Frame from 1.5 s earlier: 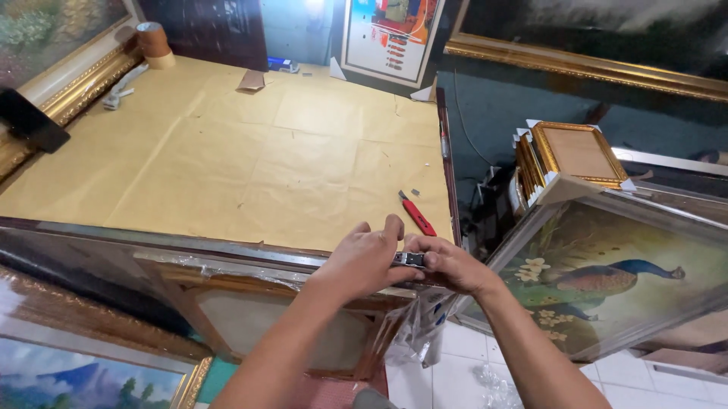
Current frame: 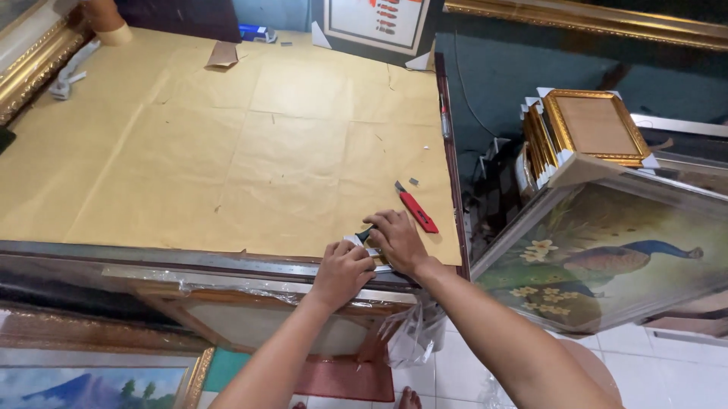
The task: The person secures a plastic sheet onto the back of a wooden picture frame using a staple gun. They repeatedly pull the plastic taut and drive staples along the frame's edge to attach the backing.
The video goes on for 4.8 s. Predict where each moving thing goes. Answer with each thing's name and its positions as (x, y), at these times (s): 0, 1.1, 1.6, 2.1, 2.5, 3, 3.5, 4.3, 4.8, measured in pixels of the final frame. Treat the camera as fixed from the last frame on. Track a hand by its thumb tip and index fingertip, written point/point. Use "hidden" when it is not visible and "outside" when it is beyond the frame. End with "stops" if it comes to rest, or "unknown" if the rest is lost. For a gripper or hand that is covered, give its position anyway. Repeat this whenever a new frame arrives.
metal staple gun: (364, 245) (372, 246) (371, 247) (379, 245) (392, 206) (400, 236) (374, 219) (386, 215) (370, 217)
left hand: (374, 275)/(369, 269) (378, 272)/(369, 241) (381, 273)/(371, 241) (378, 267)/(374, 236) (391, 217)/(377, 235) (393, 274)/(389, 246) (364, 241)/(363, 218) (382, 234)/(382, 213) (366, 235)/(363, 216)
right hand: (372, 229)/(365, 219) (366, 228)/(367, 224) (363, 242)/(364, 225) (372, 219)/(367, 217) (416, 197)/(412, 196) (424, 207)/(424, 211) (468, 182)/(467, 188) (434, 207)/(434, 197) (468, 183)/(460, 193)

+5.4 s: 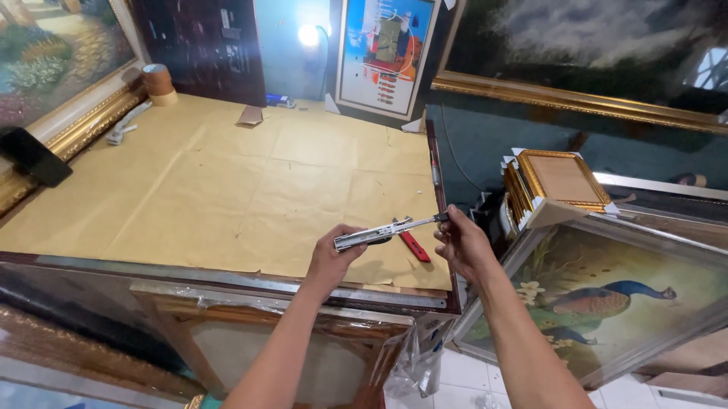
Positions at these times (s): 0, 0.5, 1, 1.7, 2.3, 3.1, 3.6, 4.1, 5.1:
metal staple gun: (371, 236) (391, 247) (367, 254) (338, 283) (340, 288) (350, 285) (351, 264) (379, 261) (371, 270)
left hand: (367, 250)/(363, 236) (378, 257)/(381, 242) (372, 233)/(363, 248) (288, 269)/(291, 272) (281, 278)/(284, 281) (290, 282)/(294, 286) (345, 257)/(347, 255) (377, 282)/(369, 269) (383, 281)/(374, 269)
right hand: (448, 206)/(446, 218) (429, 240)/(413, 236) (360, 285)/(369, 245) (316, 262)/(346, 282) (327, 283)/(343, 292) (319, 275)/(354, 282) (348, 290)/(342, 256) (403, 238)/(409, 239) (379, 276)/(378, 268)

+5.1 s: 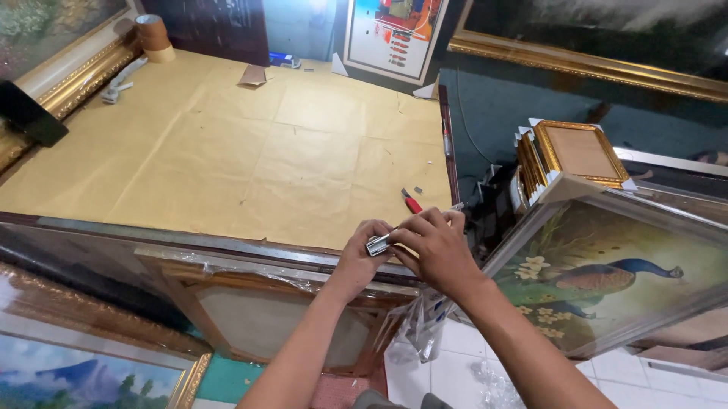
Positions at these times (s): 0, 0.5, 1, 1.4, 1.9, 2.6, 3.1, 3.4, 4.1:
metal staple gun: (384, 242) (387, 244) (397, 237) (387, 243) (391, 240) (418, 246) (415, 256) (412, 238) (408, 228)
left hand: (396, 254)/(387, 241) (386, 263)/(380, 249) (393, 258)/(386, 244) (393, 260)/(385, 245) (393, 259)/(384, 246) (406, 270)/(396, 252) (402, 275)/(397, 258) (401, 262)/(396, 245) (398, 250)/(393, 240)
right hand: (393, 248)/(393, 241) (420, 236)/(422, 222) (435, 204)/(449, 220) (403, 250)/(399, 243) (415, 237)/(398, 225) (495, 222)/(444, 233) (483, 240)/(450, 248) (469, 210)/(464, 216) (479, 189)/(476, 203)

